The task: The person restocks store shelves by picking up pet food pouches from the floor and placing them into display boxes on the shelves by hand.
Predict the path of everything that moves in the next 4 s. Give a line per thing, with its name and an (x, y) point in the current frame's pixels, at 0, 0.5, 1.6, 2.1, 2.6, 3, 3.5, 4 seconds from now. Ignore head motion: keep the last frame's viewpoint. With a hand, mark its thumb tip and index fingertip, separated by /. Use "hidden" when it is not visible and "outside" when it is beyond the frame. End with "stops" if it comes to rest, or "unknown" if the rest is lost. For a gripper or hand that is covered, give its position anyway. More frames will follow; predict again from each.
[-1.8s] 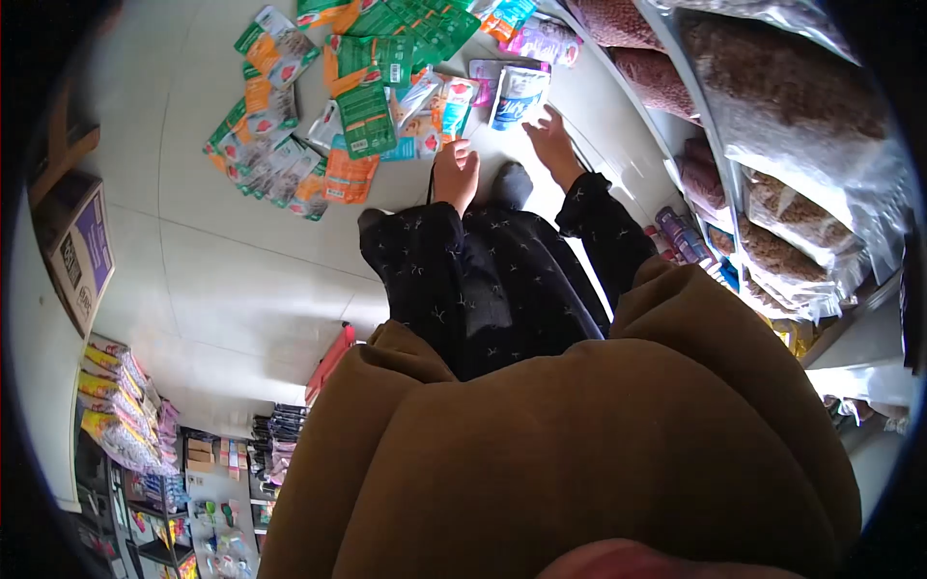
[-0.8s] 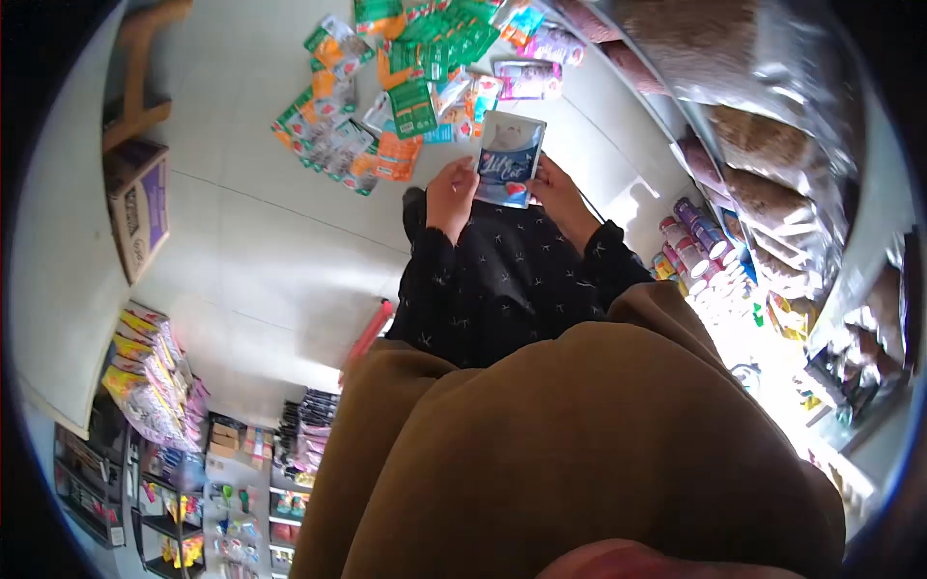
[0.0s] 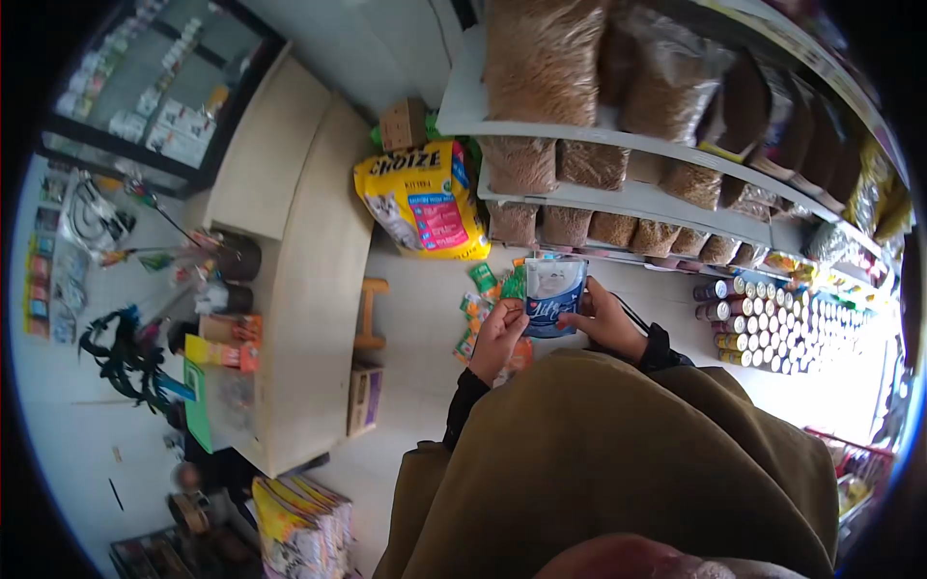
blue and white Life Cat pouch: (555, 297) (633, 278) (800, 228) (798, 210) (839, 165) (851, 148) (860, 181) (850, 137)
small pink handheld fan: hidden hidden (829, 123) (829, 123) (812, 120) (800, 119) (787, 118) (817, 160)
left hand: (525, 318)/(523, 307) (618, 312)/(614, 279) (776, 245)/(774, 214) (795, 233)/(793, 192) (835, 187)/(832, 158) (825, 108)/(819, 95) (799, 110)/(796, 90) (827, 169)/(826, 150)
right hand: (569, 317)/(572, 293) (647, 309)/(654, 280) (825, 226)/(821, 204) (854, 156)/(850, 137) (855, 146)/(842, 127) (869, 161)/(862, 144) (878, 192)/(874, 175) (874, 158)/(870, 144)

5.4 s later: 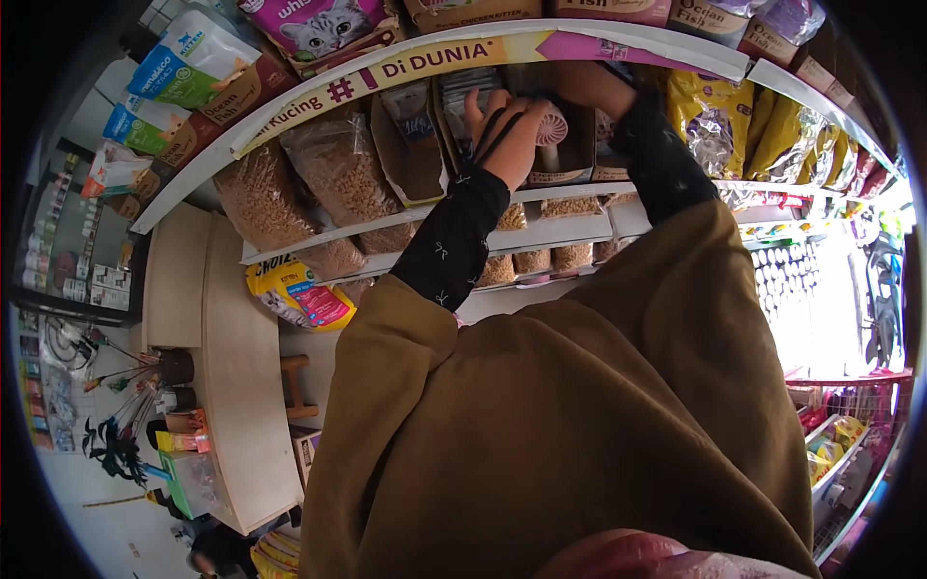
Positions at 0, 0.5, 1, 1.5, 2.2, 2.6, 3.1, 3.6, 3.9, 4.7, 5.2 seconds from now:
green and orange cat food pouch: hidden hidden hidden hidden hidden (412, 372) (412, 372) (412, 372) (411, 371) (385, 382) (342, 387)
small pink handheld fan: (549, 126) (538, 91) stops
left hand: (530, 120)/(542, 107) (534, 136)/(532, 113) (471, 197)/(464, 176) (432, 251)/(425, 237) (343, 414)/(341, 408) (371, 441)/(371, 439) (417, 406)/(418, 407) (412, 382)/(411, 381) (413, 379)/(414, 380) (380, 396)/(389, 392) (343, 405)/(341, 393)
right hand: (547, 75)/(531, 63) (534, 93)/(520, 70) (528, 94)/(507, 67) (531, 146)/(524, 139) (368, 395)/(367, 391) (389, 408)/(390, 403) (424, 376)/(426, 373) (417, 379)/(417, 368) (420, 380)/(417, 371) (393, 384)/(394, 375) (362, 403)/(359, 385)

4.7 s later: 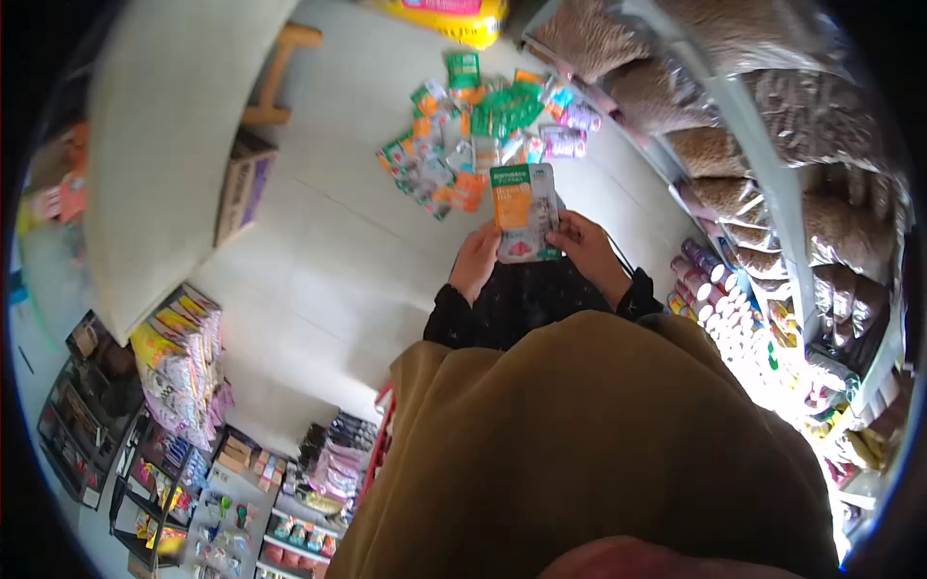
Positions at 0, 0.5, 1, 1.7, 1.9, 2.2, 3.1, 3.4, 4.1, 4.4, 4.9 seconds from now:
green and orange cat food pouch: (526, 213) (634, 355) (760, 483) (781, 514) (802, 524) (805, 527) (820, 538) hidden hidden hidden hidden
left hand: (496, 227)/(506, 223) (599, 394)/(608, 352) (726, 514)/(760, 487) (755, 531)/(780, 514) (770, 548)/(796, 533) (781, 541)/(802, 532) (805, 537)/(822, 529) unknown
right hand: (549, 237)/(549, 215) (644, 416)/(669, 379) (731, 507)/(762, 489) (755, 534)/(766, 525) (774, 535)/(785, 527) (789, 562)/(805, 560) (810, 548)/(820, 549) unknown

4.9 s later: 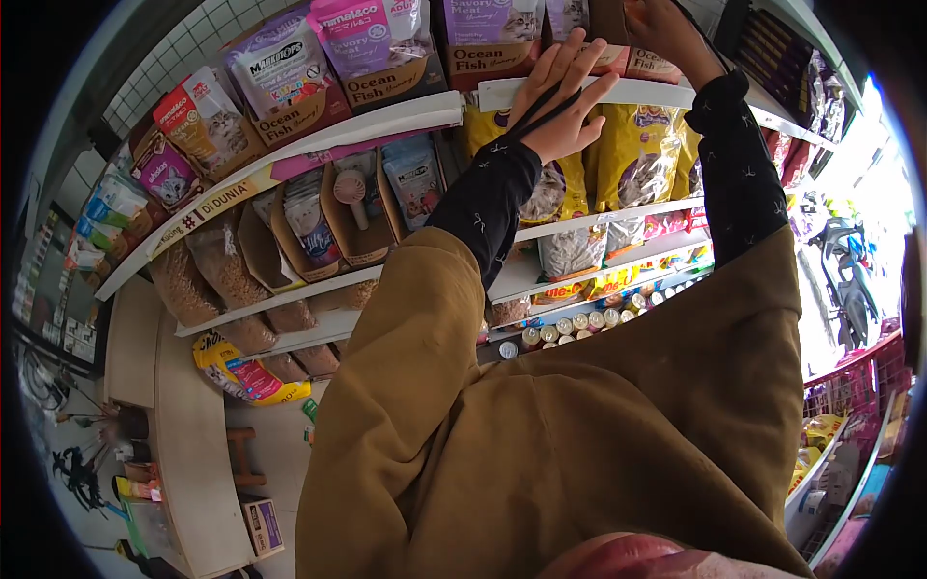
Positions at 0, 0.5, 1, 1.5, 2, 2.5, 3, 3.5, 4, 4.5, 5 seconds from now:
left hand: (600, 117)/(614, 80) (556, 189)/(563, 154) (437, 290)/(429, 278) (280, 445)/(273, 437) (266, 498)/(266, 495) (278, 473)/(278, 472) (317, 460)/(319, 460) (338, 453)/(340, 452) (346, 446)/(349, 445) (334, 441)/(337, 442) (332, 447)/(335, 445)
right hand: (642, 20)/outside (653, 17)/outside (563, 178)/(552, 168) (309, 416)/(310, 415) (259, 468)/(257, 464) (265, 431)/(264, 428) (314, 435)/(315, 434) (336, 434)/(336, 427) (337, 424)/(327, 416) (340, 441)/(337, 438) (337, 432)/(340, 430)

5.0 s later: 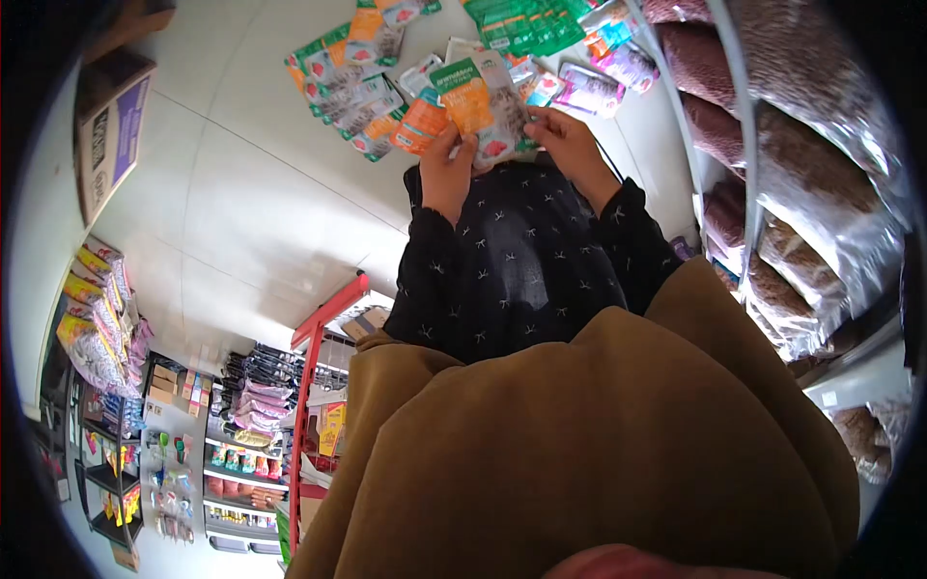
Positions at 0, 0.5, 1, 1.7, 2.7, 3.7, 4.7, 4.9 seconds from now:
green and orange cat food pouch: (485, 110) (707, 445) hidden outside outside outside stops
left hand: (473, 136)/(478, 128) outside unknown
right hand: (528, 125)/(526, 111) (763, 543)/(816, 491) unknown

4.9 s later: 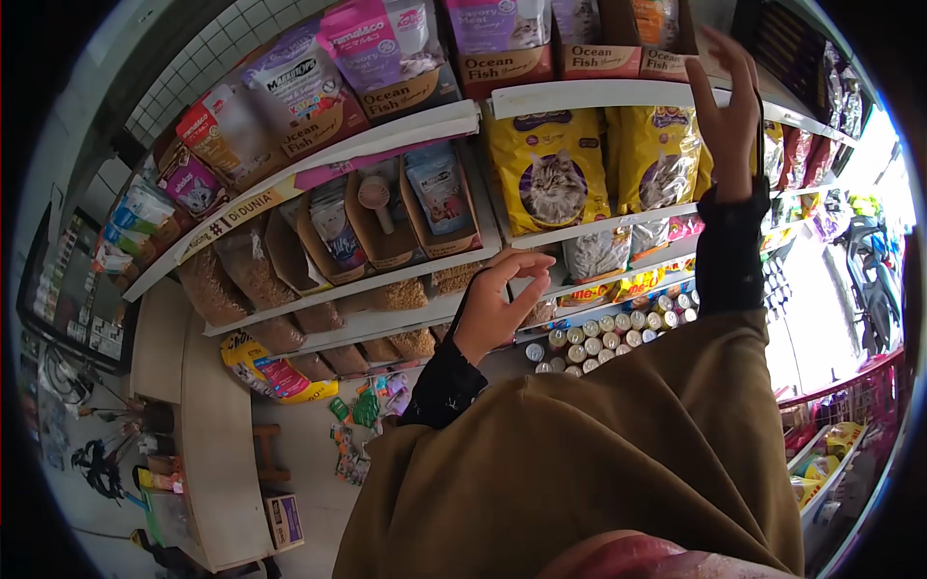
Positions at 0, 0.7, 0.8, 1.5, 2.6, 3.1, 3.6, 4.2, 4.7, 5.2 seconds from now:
green and orange cat food pouch: hidden hidden hidden (361, 417) (361, 417) (360, 417) (348, 431) (283, 414) (240, 416) (235, 453)
left hand: (543, 281)/(547, 264) (323, 464)/(317, 464) (307, 481)/(302, 483) (279, 506)/(278, 503) (360, 441)/(363, 443) (364, 437)/(367, 438) (351, 435)/(356, 435) (275, 423)/(281, 418) (232, 433)/(240, 428) (234, 474)/(243, 467)
right hand: (692, 60)/(703, 33) (349, 454)/(346, 449) (334, 471)/(332, 466) (283, 472)/(281, 469) (358, 419)/(359, 412) (368, 418)/(369, 410) (355, 440)/(352, 437) (291, 407)/(294, 405) (247, 412)/(247, 409) (245, 464)/(238, 453)

